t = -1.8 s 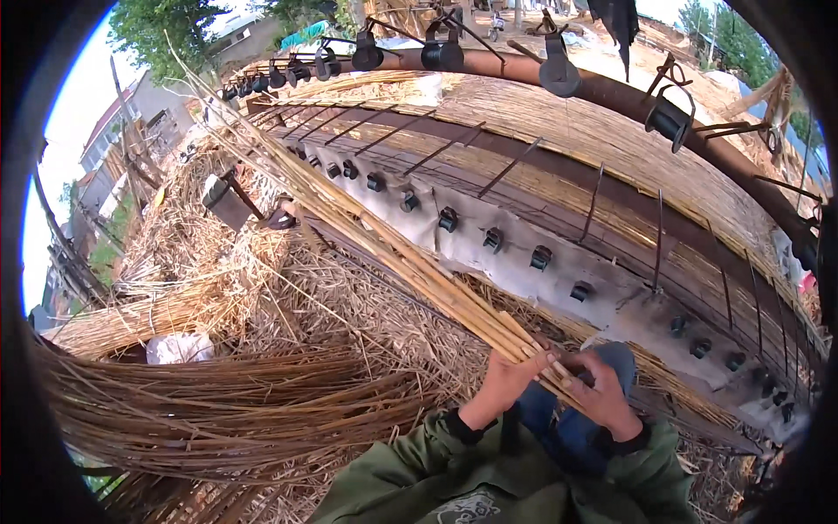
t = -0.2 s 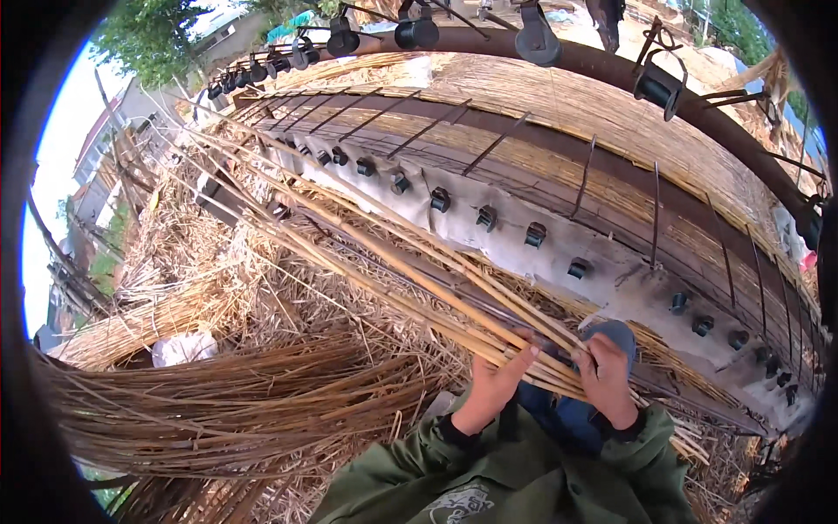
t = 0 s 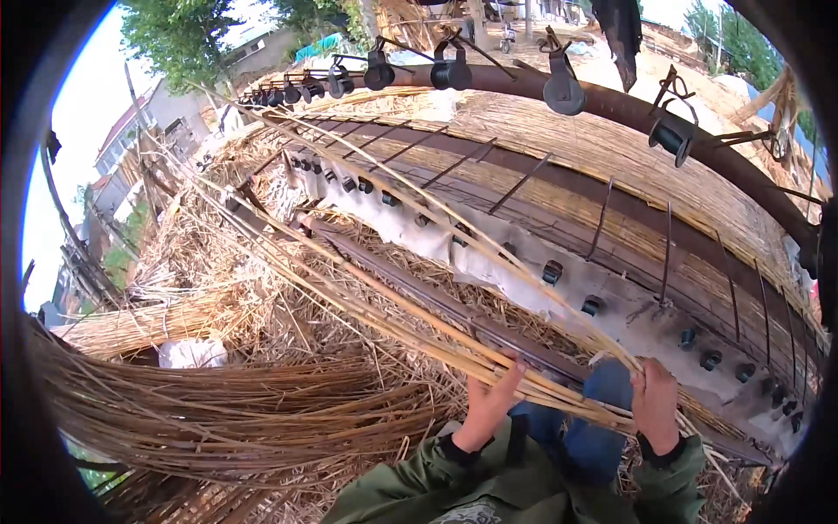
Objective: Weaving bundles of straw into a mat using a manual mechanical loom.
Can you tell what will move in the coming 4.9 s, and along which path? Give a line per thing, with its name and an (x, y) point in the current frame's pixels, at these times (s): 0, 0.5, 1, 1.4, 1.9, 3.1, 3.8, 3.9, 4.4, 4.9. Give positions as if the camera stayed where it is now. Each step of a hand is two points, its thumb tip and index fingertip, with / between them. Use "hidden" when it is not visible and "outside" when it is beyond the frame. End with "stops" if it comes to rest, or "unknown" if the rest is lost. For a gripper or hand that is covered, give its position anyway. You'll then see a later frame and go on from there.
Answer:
bundle of long reeds: (439, 346) (457, 347) (507, 397) (596, 415) (609, 417) (592, 415) (444, 357) (435, 357) stops
pair of thin reeds: (504, 258) (600, 237) (708, 243) (728, 264) (751, 274) (725, 247) hidden hidden hidden hidden
single thick yellow reed: hidden hidden hidden hidden hidden hidden (460, 329) (472, 323) (543, 242) (535, 276)
left hand: (520, 366)/(515, 356) (514, 368)/(512, 361) (478, 374)/(482, 360) (472, 358)/(477, 331) (486, 354)/(487, 325) (482, 357)/(482, 328) (538, 394)/(539, 380) (539, 392)/(540, 378) (516, 384)/(518, 375) (520, 386)/(522, 376)
right hand: (635, 374)/(643, 375) (730, 365)/(736, 362) (744, 277)/(744, 274) (740, 284)/(741, 279) (776, 294)/(777, 285) (733, 265)/(732, 257) (578, 416)/(578, 404) (587, 409)/(586, 398) (688, 366)/(689, 343) (681, 389)/(680, 368)

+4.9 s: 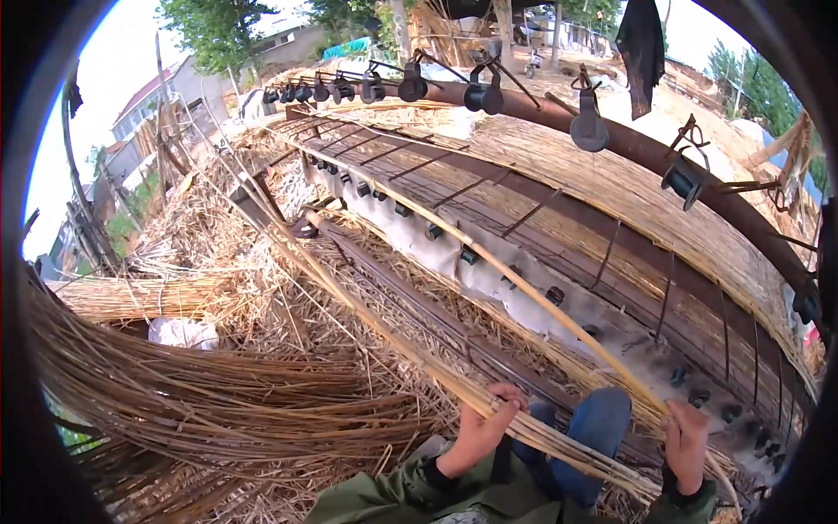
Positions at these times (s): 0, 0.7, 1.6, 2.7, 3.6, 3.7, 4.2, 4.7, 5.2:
bundle of long reeds: (432, 367) (435, 366) (565, 456) (574, 470) (499, 413) (476, 384) (418, 373) (422, 364) (454, 406)
single thick yellow reed: (543, 301) (552, 273) (719, 301) (738, 309) (723, 278) hidden hidden hidden hidden
left hand: (516, 405)/(519, 395) (517, 405)/(522, 398) (475, 402)/(477, 380) (488, 374)/(472, 356) (504, 400)/(504, 394) (528, 407)/(532, 402) (516, 437)/(516, 425) (515, 446)/(519, 432) (496, 437)/(499, 425)
right hand: (670, 422)/(671, 402) (686, 408)/(687, 390) (735, 330)/(737, 322) (745, 329)/(745, 328) (741, 324)/(750, 305) (688, 392)/(701, 367) (542, 481)/(549, 458) (534, 481)/(542, 464) (534, 470)/(544, 454)

